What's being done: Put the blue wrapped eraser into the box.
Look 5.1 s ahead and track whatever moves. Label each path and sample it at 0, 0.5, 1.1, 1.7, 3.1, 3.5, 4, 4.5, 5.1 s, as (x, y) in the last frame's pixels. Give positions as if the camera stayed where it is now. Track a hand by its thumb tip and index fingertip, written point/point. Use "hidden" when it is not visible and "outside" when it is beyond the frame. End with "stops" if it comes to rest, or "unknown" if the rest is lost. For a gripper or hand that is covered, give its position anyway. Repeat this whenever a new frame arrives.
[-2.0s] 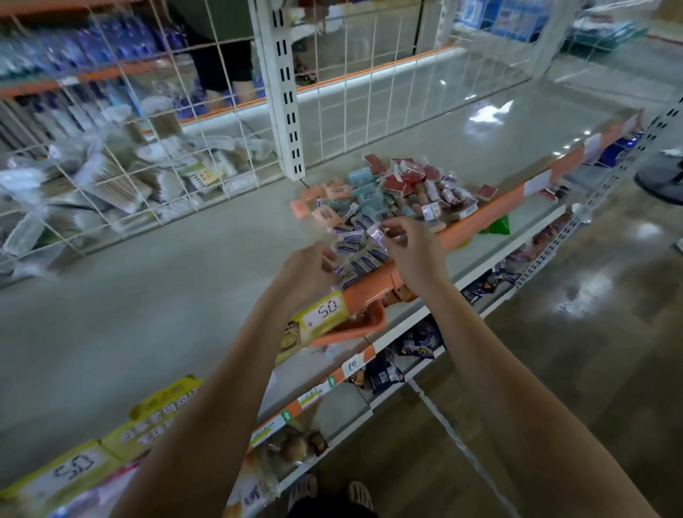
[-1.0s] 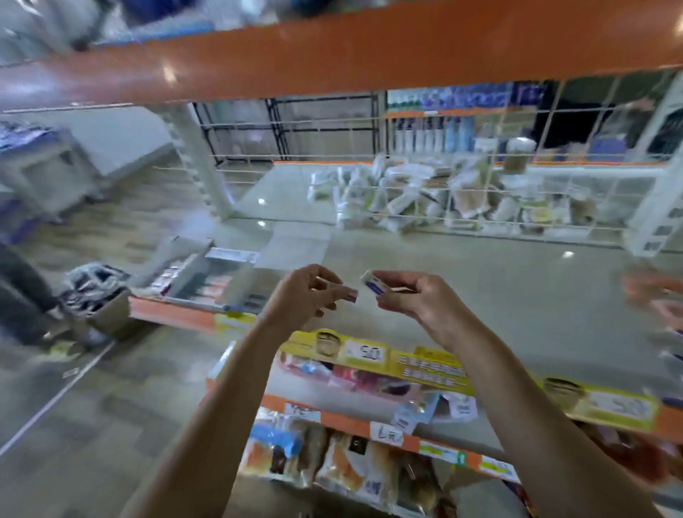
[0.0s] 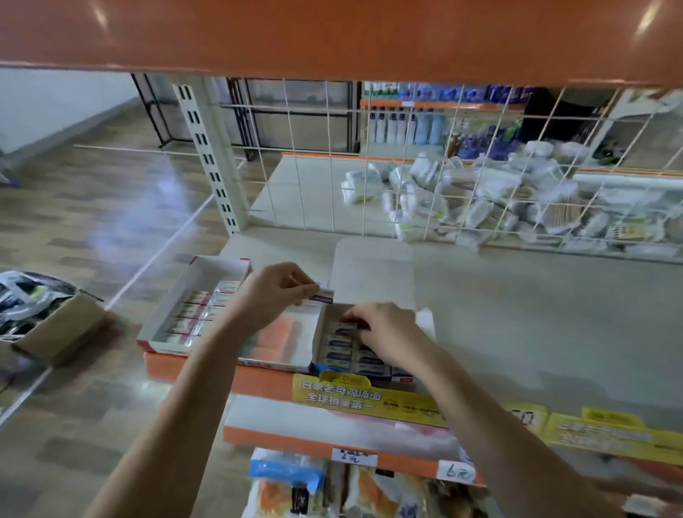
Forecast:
white eraser with blue wrapper: (347, 326) (339, 331) (342, 341) (342, 341) hidden hidden hidden hidden hidden
white eraser with blue wrapper: (321, 296) (342, 297) (370, 328) (373, 334) hidden hidden hidden hidden hidden
white eraser with blue wrapper: hidden hidden hidden hidden hidden hidden hidden outside (679, 317)
white eraser with blue wrapper: hidden hidden hidden hidden hidden hidden hidden outside (627, 299)
left hand: (318, 287)/(313, 288) (342, 289)/(335, 290) (376, 309)/(370, 307) (376, 317)/(375, 320) (551, 311)/(547, 290) outside outside outside (606, 301)/(615, 288)
right hand: (355, 324)/(337, 313) (345, 323)/(335, 315) (426, 315)/(422, 295) (429, 318)/(422, 298) (559, 344)/(555, 310) outside outside outside (680, 324)/(673, 306)

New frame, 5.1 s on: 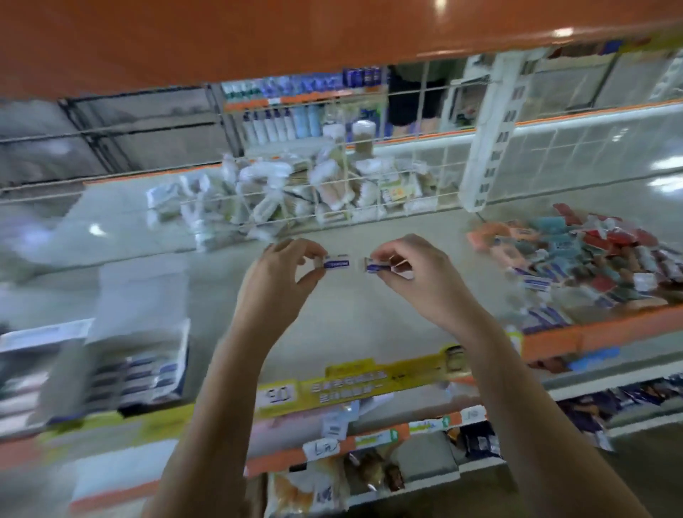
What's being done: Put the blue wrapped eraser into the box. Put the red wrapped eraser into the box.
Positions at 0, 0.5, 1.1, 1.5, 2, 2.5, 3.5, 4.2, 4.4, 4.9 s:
white eraser with blue wrapper: (377, 266) (159, 324) (169, 347) (172, 351) (170, 352) (173, 354) (173, 354) hidden hidden hidden
white eraser with blue wrapper: (335, 262) (123, 324) (126, 336) (130, 338) (139, 341) (153, 343) hidden hidden hidden hidden
left hand: (320, 268)/(324, 255) (105, 335)/(108, 318) (109, 337)/(114, 322) (116, 333)/(123, 319) (124, 332)/(134, 321) (141, 330)/(150, 321) (143, 329)/(157, 329) (174, 311)/(186, 305) (259, 290)/(266, 273) (495, 304)/(502, 279)
right hand: (379, 271)/(373, 257) (164, 329)/(156, 313) (162, 344)/(162, 331) (167, 350)/(168, 338) (163, 337)/(165, 336) (185, 327)/(194, 298) (188, 331)/(198, 307) (212, 314)/(218, 290) (294, 299)/(299, 271) (543, 314)/(548, 291)

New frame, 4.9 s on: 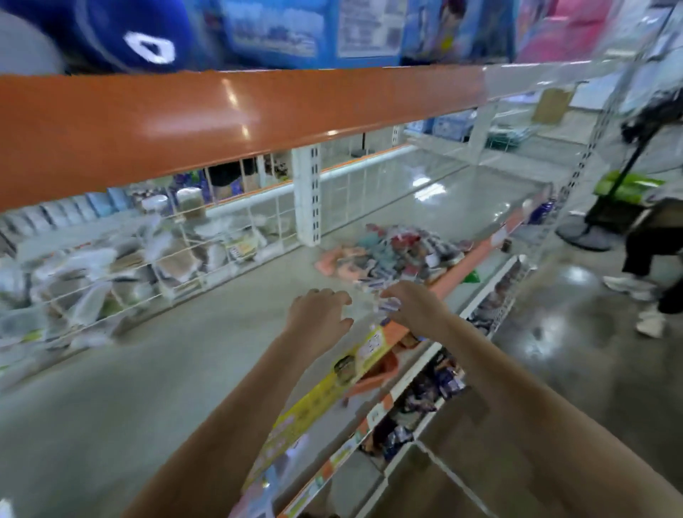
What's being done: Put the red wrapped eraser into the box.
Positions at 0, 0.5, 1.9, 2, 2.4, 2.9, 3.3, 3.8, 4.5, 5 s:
white eraser with red wrapper: hidden hidden (395, 268) (387, 267) (324, 296) (165, 397) outside outside outside outside
orange eraser: hidden (355, 271) (355, 284) (350, 285) (282, 317) (108, 433) outside hidden hidden hidden
left hand: (352, 313)/(349, 293) (345, 271)/(350, 253) (347, 286)/(352, 281) (340, 289)/(349, 281) (272, 326)/(278, 313) (87, 447)/(95, 427) outside unknown
right hand: (384, 307)/(381, 290) (418, 281)/(414, 272) (389, 274)/(387, 263) (382, 276)/(377, 261) (321, 299)/(321, 297) (161, 379)/(168, 398) outside outside outside outside

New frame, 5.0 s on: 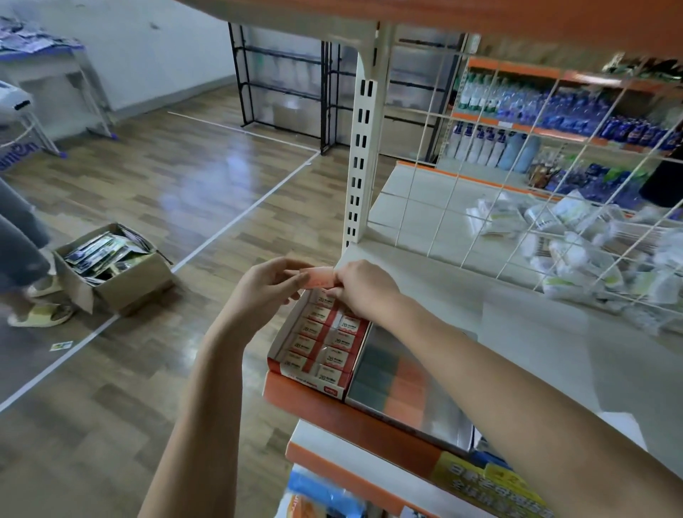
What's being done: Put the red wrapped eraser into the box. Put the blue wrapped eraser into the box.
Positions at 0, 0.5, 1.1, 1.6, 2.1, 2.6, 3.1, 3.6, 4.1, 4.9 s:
orange eraser: (318, 278) (311, 280) (421, 325) (426, 354) stops
left hand: (310, 274)/(316, 267) (304, 276)/(310, 268) (413, 318)/(421, 313) (421, 343)/(423, 337) (411, 342)/(418, 334) (418, 337)/(420, 331) (409, 336)/(419, 333) (415, 332)/(421, 326) outside outside
right hand: (326, 286)/(336, 288) (328, 292)/(329, 291) (443, 326)/(434, 319) (473, 361)/(462, 350) (478, 367)/(466, 358) (477, 366)/(464, 357) (476, 365)/(463, 357) (470, 361)/(459, 353) outside outside

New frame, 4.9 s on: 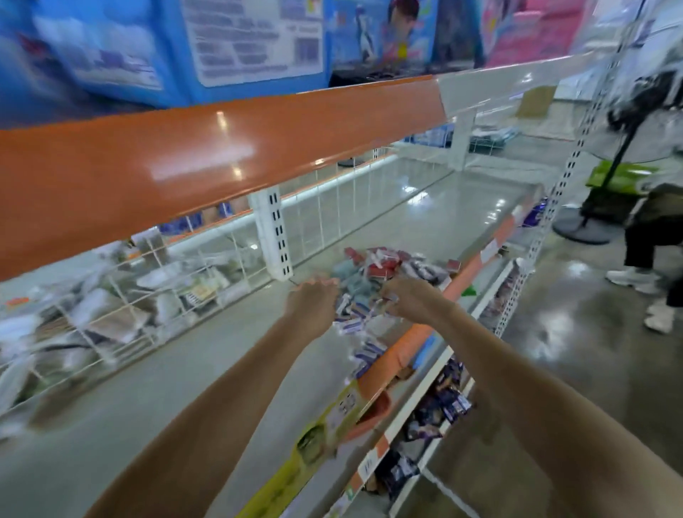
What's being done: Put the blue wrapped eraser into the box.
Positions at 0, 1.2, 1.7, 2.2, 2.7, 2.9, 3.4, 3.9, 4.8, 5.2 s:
light blue eraser: hidden (373, 273) (298, 324) (160, 423) outside outside hidden hidden hidden outside
orange eraser: hidden (317, 281) (234, 343) (115, 471) outside outside hidden hidden hidden hidden
left hand: (330, 301)/(339, 284) (307, 280)/(312, 275) (212, 346)/(229, 330) (86, 482)/(103, 455) outside unknown
right hand: (387, 305)/(380, 293) (367, 285)/(367, 269) (304, 334)/(300, 318) (167, 430)/(152, 401) outside outside unknown

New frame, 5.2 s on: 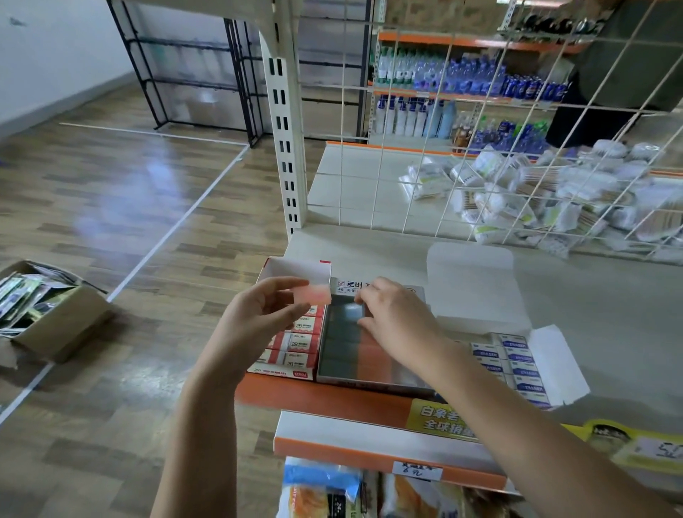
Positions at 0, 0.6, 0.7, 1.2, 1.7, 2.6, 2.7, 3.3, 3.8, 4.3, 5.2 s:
orange eraser: (312, 295) (316, 300) (316, 301) (314, 301) (313, 303) (391, 327) (400, 337) (409, 360) stops
left hand: (308, 304)/(308, 281) (312, 309)/(313, 286) (312, 309)/(313, 287) (311, 311)/(313, 289) (310, 312)/(311, 288) (388, 335)/(397, 315) (398, 345)/(410, 322) (418, 370)/(424, 350) (425, 364)/(422, 358) (419, 368)/(414, 368) (416, 367)/(416, 369)
right hand: (356, 314)/(356, 298) (372, 312)/(363, 305) (371, 313)/(363, 306) (364, 311)/(363, 304) (353, 307)/(358, 306) (436, 324)/(444, 296) (437, 324)/(449, 307) (440, 330)/(446, 323) stops

